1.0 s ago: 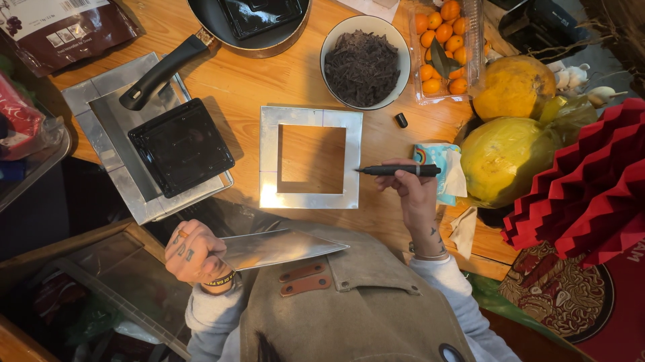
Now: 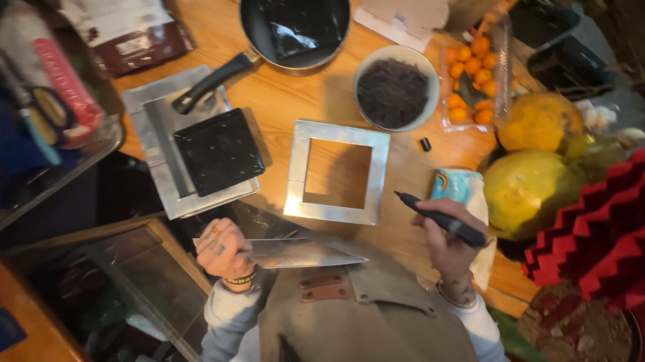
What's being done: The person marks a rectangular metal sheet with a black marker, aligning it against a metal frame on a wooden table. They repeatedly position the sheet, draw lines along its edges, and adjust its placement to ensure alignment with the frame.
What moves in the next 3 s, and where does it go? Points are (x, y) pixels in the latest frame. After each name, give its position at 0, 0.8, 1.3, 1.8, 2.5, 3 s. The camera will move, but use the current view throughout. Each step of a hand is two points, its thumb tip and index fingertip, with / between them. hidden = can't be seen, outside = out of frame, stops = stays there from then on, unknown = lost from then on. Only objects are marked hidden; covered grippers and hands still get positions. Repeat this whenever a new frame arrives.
rectangular metal sheet: (297, 252) (314, 257) (399, 213) (426, 201) (478, 179) (433, 199)
black marker: (443, 220) (406, 240) (505, 233) (528, 231) (592, 255) (561, 254)
square metal frame: (337, 173) (337, 173) (337, 173) (337, 173) (328, 185) (340, 183)
left hand: (246, 274)/(247, 253) (206, 268)/(244, 253) (341, 217)/(324, 196) (353, 232)/(341, 210) (331, 238)/(337, 222) (257, 171)/(294, 158)
right hand: (420, 213)/(417, 206) (377, 266)/(400, 262) (459, 217)/(484, 232) (488, 217)/(505, 232) (549, 220)/(581, 248) (513, 228)/(544, 234)

